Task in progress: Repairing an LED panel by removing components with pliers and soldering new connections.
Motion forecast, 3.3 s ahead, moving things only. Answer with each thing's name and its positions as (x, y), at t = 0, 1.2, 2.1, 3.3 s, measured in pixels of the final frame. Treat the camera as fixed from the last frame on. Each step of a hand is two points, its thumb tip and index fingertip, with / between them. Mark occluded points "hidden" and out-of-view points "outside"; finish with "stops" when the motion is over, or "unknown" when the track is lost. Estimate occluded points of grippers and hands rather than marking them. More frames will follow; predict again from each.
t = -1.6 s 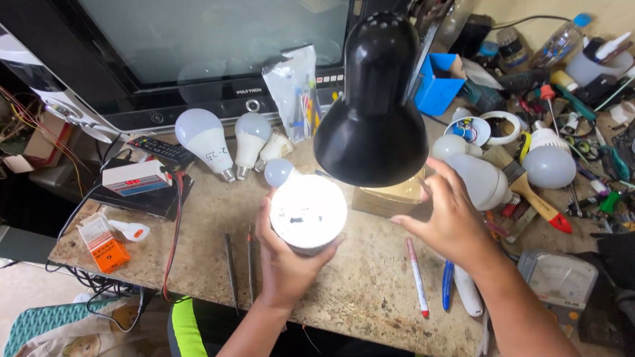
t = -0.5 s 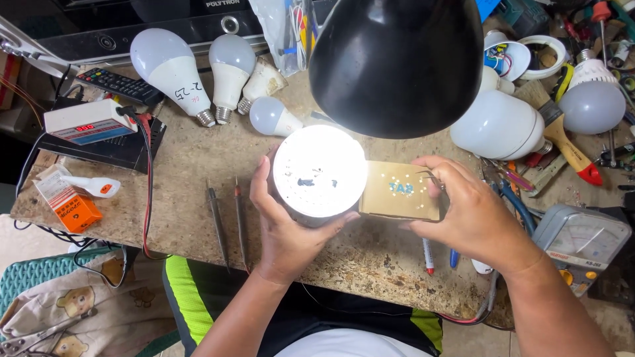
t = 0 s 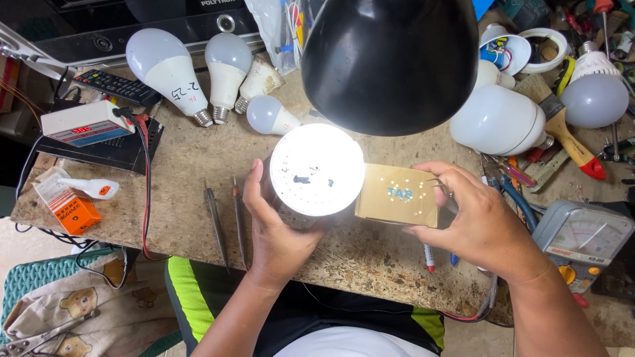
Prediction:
black-tipped test probe: (216, 225) (209, 224) (243, 285) (369, 226)
red-tipped test probe: (240, 222) (240, 222) (363, 294) (500, 209)
metal tweezers: (443, 187) (444, 256) stops
left hand: (335, 218)/(253, 168) (219, 246)/(201, 240) (242, 312)/(243, 291) (369, 243)/(375, 229)
right hand: (413, 234)/(419, 174) (378, 275)/(375, 256) (365, 336)/(364, 330) (471, 202)/(466, 193)

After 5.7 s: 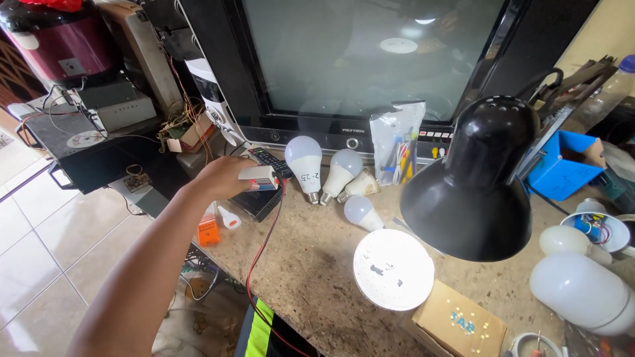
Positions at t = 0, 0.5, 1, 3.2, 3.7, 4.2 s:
white LED tester box: (257, 178) (220, 159) (265, 230) (308, 227) stops
white magnifier glasses: hidden hidden hidden outside (253, 150) (266, 166)
left hand: (256, 187)/(256, 165) (210, 164)/(217, 144) (262, 243)/(260, 224) (264, 355)/(294, 342) (224, 152)/(225, 145) (239, 167)/(256, 164)

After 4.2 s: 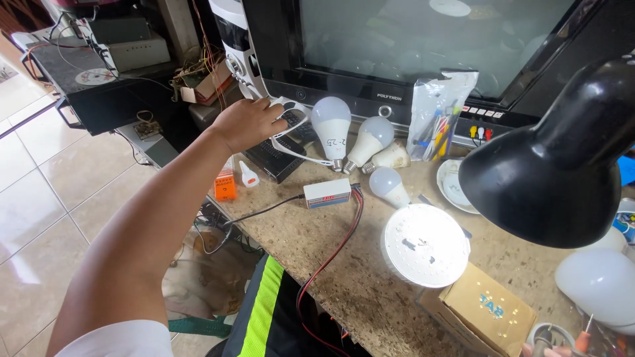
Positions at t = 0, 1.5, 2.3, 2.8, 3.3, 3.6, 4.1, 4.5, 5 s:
black-tipped test probe: hidden outside (438, 348) (434, 341) (435, 341) stops
red-tipped test probe: (581, 342) outside outside outside outside outside outside stops
left hand: (259, 125)/(277, 123) outside (468, 346)/(470, 331) (461, 341)/(461, 323) (458, 338)/(461, 323) stops
right hand: (534, 337)/(556, 344) outside outside/(557, 345) outside/(542, 349) (533, 354)/(528, 345) (527, 347)/(520, 340) (522, 347)/(518, 342) stops

